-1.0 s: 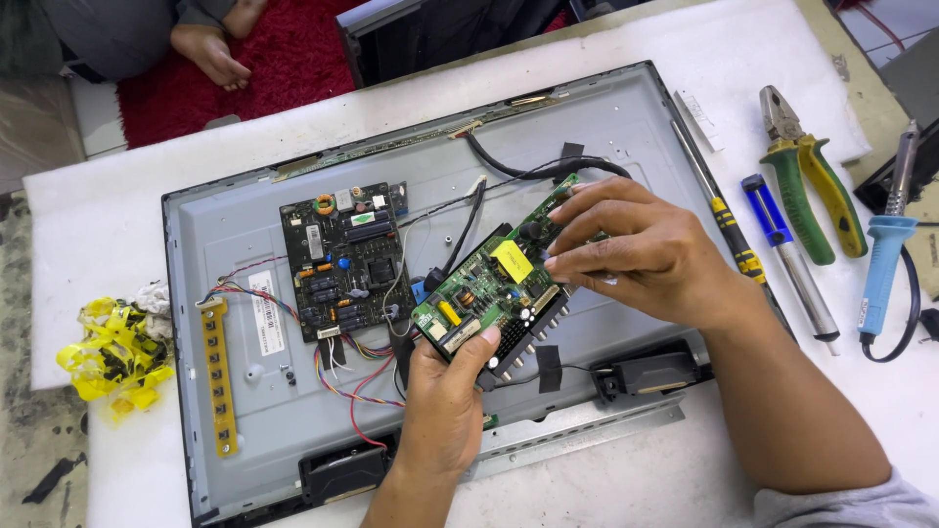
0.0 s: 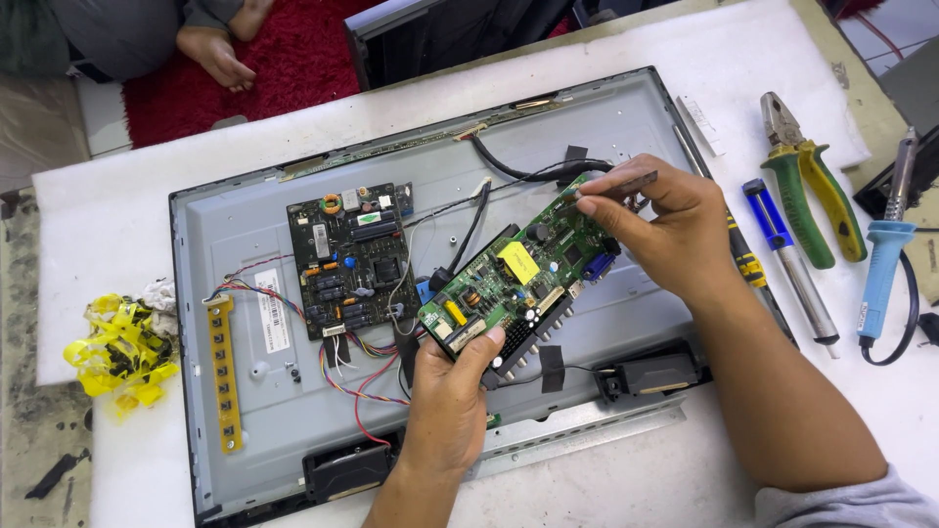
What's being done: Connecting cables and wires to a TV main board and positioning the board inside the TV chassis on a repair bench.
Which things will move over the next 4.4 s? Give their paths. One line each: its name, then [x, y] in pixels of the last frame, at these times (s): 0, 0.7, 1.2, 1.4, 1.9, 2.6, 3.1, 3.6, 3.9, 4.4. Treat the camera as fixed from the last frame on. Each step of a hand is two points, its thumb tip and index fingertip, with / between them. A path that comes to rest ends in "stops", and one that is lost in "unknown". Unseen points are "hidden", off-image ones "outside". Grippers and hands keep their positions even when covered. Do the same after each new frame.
metal tweezers: [624, 189] [635, 178] [621, 185] [621, 181] [607, 185] [623, 173] stops
right hand: [583, 202]/[586, 195] [592, 186]/[598, 178] [580, 196]/[585, 188] [585, 188]/[592, 180] [577, 194]/[580, 188] [595, 178]/[600, 171] [597, 181]/[602, 170] [592, 190]/[592, 180] [597, 181]/[598, 170] [598, 177]/[599, 168]

